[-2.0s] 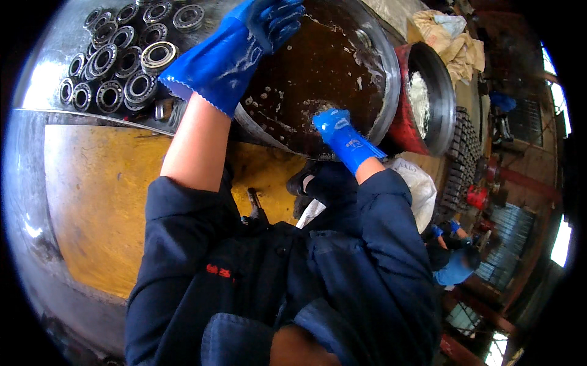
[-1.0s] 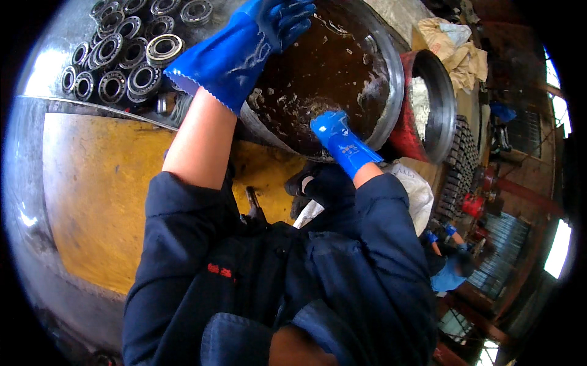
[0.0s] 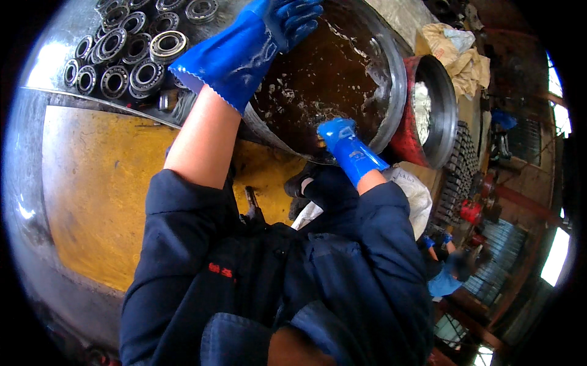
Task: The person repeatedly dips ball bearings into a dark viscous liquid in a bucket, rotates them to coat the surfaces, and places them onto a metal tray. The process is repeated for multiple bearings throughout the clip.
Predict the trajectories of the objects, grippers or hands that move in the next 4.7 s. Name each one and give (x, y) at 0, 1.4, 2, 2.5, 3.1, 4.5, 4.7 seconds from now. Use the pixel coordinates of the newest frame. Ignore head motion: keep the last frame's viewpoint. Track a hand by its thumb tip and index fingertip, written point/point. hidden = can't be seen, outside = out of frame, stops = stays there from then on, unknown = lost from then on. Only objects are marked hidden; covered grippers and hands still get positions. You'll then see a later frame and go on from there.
steel roller bearing: (326, 129) (324, 123) (325, 132) (326, 129) (338, 126) (334, 125) (322, 126)
right hand: (327, 142)/(327, 134) (328, 140)/(326, 131) (328, 140)/(328, 132) (326, 141)/(326, 132) (327, 130)/(326, 128) (323, 131)/(328, 128) (322, 131)/(324, 128)

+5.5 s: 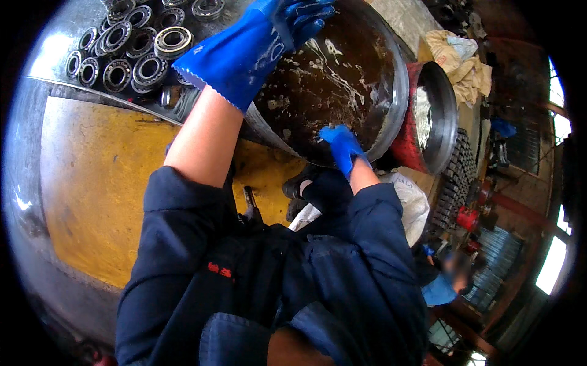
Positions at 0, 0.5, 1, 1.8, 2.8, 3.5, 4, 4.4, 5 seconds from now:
steel roller bearing: (332, 128) (326, 130) (334, 130) (317, 120) (369, 110) (374, 108) (346, 92) (336, 91) (331, 91)
left hand: outside outside outside outside (293, 62)/(302, 64) (290, 55)/(297, 60) (300, 52)/(310, 66) (302, 52)/(309, 62) (314, 52)/(330, 64)
right hand: (326, 132)/(332, 132) (318, 130)/(319, 128) (329, 136)/(329, 135) (316, 135)/(313, 132) (379, 117)/(373, 104) (380, 116)/(371, 106) (373, 116)/(365, 101) (360, 111)/(353, 99) (358, 100)/(346, 86)

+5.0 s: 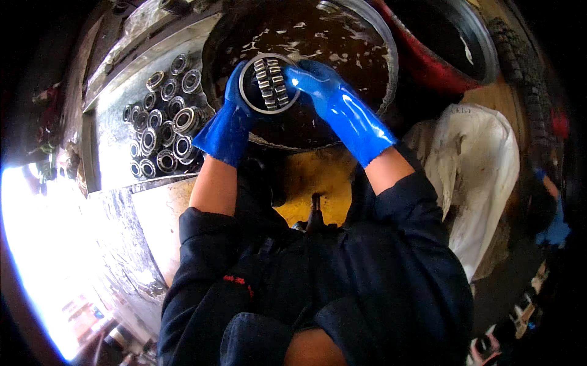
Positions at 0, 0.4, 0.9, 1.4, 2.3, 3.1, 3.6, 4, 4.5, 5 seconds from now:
steel roller bearing: (269, 83) (260, 83) (288, 81) (297, 82) (292, 72) (227, 93) (168, 92) stops
left hand: (247, 63)/(258, 63) (237, 69)/(256, 62) (264, 69)/(274, 65) (270, 71)/(283, 72) (271, 65)/(281, 64) (201, 95)/(214, 84) (199, 86)/(200, 73) (190, 65)/(193, 53) unknown
right hand: (287, 73)/(281, 68) (285, 61)/(283, 60) (311, 57)/(305, 58) (312, 54)/(307, 54) (315, 51)/(302, 47) (294, 73)/(289, 75) (300, 83)/(295, 83) (332, 78)/(335, 76) (307, 58)/(308, 63) (310, 50)/(317, 41)

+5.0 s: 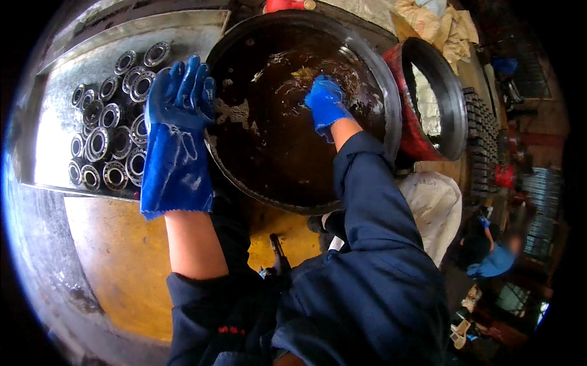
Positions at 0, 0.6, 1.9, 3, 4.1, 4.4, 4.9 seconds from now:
steel roller bearing: (306, 78) hidden (305, 161) (307, 159) (307, 160) (304, 163) (316, 167)
right hand: (307, 92)/(315, 84) (317, 85)/(317, 85) (298, 170)/(310, 158) (302, 161)/(313, 152) (300, 160)/(311, 149) (293, 171)/(303, 154) (308, 175)/(312, 164)

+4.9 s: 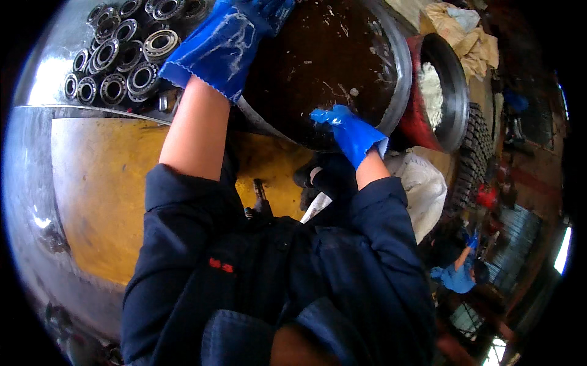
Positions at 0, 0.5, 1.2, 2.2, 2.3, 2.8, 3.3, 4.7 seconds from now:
steel roller bearing: (323, 118) (324, 118) (326, 116) (328, 119) (340, 111) (334, 117) (338, 119) hidden
left hand: outside outside outside outside outside outside outside (301, 104)/(290, 87)
right hand: (314, 122)/(319, 115) (315, 123)/(319, 116) (318, 125)/(325, 115) (331, 125)/(333, 115) (332, 112)/(337, 110) (325, 123)/(329, 115) (331, 118)/(336, 113) (313, 107)/(317, 97)

